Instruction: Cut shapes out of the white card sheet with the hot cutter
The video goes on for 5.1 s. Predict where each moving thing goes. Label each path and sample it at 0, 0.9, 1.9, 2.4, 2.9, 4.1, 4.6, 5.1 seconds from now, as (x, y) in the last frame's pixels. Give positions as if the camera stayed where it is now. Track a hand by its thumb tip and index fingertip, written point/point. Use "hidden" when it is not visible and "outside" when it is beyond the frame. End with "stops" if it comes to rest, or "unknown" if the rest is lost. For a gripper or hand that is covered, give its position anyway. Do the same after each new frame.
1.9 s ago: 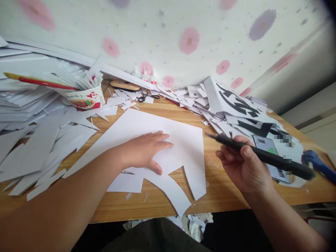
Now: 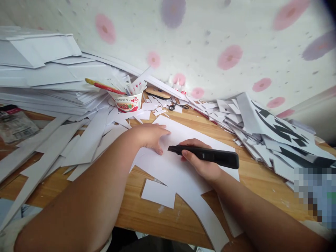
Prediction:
black handheld cutter: (206, 155) (204, 158) (204, 158) (204, 164) (206, 168) (222, 187) (229, 194) (259, 162)
left hand: (161, 155)/(170, 134) (164, 149)/(170, 135) (167, 148)/(170, 137) stops
right hand: (181, 152)/(180, 146) (180, 154)/(178, 149) (181, 154)/(178, 149) (181, 158)/(176, 155) (184, 162)/(179, 158) (195, 175)/(190, 170) (199, 181)/(193, 173) (220, 155)/(209, 147)

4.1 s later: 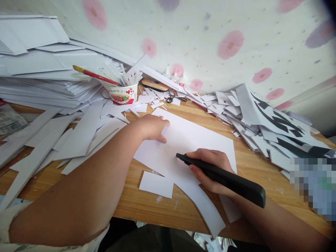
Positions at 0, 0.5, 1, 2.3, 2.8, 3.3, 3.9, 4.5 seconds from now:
black handheld cutter: (220, 176) (227, 182) (260, 149) (202, 142) (203, 145) (208, 149) (214, 157) (222, 164)
right hand: (193, 166)/(188, 161) (197, 171)/(191, 164) (219, 144)/(208, 137) (181, 144)/(175, 139) (183, 147)/(176, 142) (186, 150)/(180, 145) (189, 153)/(183, 147) (194, 159)/(187, 152)

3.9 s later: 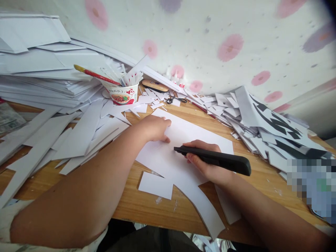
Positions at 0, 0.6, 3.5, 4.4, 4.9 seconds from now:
black handheld cutter: (214, 158) (221, 165) outside (311, 172) (276, 230)
right hand: (188, 154)/(182, 148) (194, 160)/(187, 154) (321, 210)/(293, 185) (279, 158)/(266, 148) (229, 197)/(228, 187)

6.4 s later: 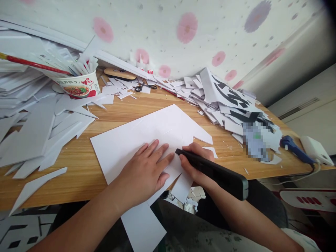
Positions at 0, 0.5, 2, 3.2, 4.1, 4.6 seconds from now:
black handheld cutter: (212, 170) (210, 181) (216, 177) outside (189, 148) (187, 155)
large white card sheet with cutouts: (150, 143) (150, 143) (150, 143) (147, 149) (163, 133) (163, 134)
left hand: (165, 173)/(173, 156) (167, 172)/(173, 155) (168, 189)/(171, 154) (61, 154)/(79, 142) (144, 157)/(161, 128) (147, 158)/(161, 128)
right hand: (181, 156)/(182, 155) (182, 162)/(182, 160) (189, 162)/(188, 158) outside (158, 147)/(158, 140) (156, 150)/(156, 141)

